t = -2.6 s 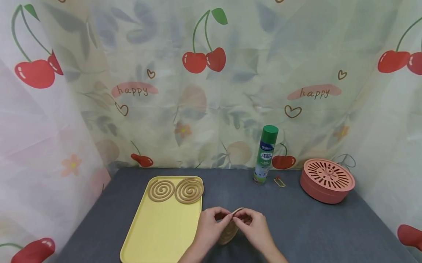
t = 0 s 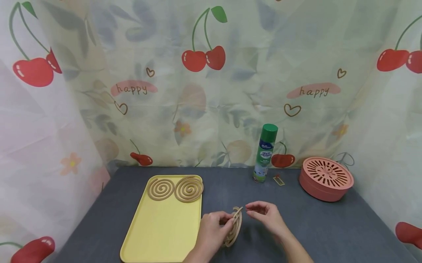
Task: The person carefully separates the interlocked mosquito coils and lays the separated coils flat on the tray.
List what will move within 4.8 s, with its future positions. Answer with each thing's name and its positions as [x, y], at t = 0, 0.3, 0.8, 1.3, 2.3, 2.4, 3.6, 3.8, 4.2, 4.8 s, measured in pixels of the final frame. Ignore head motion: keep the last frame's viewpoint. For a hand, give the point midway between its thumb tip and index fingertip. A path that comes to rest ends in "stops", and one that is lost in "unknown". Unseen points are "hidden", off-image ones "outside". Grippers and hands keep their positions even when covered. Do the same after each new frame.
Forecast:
right hand: [245, 206] [241, 205] [236, 207] [239, 210] [241, 210] [241, 210] [240, 213] stops

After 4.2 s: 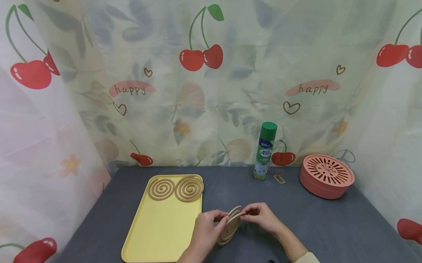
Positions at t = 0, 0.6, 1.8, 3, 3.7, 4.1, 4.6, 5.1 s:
left hand: [228, 213] [227, 212] [226, 212] [226, 212] [223, 212] [219, 212] [215, 217] [214, 216]
right hand: [240, 212] [239, 212] [238, 215] [237, 217] stops

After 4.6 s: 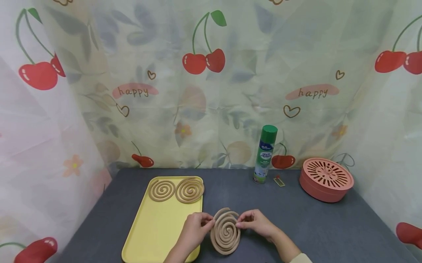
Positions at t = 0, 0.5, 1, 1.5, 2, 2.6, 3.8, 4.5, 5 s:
tan spiral mosquito coil: [224, 231] [224, 232] [224, 229] [222, 226] [217, 222] [204, 218] [163, 214] [151, 216] [148, 218]
tan spiral mosquito coil: [228, 233] [227, 233] [229, 229] [234, 223] [237, 222] stops
left hand: [216, 218] [214, 217] [213, 216] [209, 213] [204, 211] [190, 208] [150, 207] [137, 212] [135, 216]
right hand: [236, 220] [236, 222] [238, 220] [244, 217] [247, 216] stops

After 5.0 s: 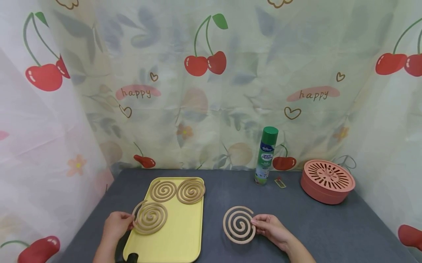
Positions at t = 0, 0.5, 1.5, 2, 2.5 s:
tan spiral mosquito coil: [239, 225] [221, 213] [190, 214] [186, 218] [184, 220]
right hand: [249, 218] [230, 207] [201, 206] [197, 210] [199, 212]

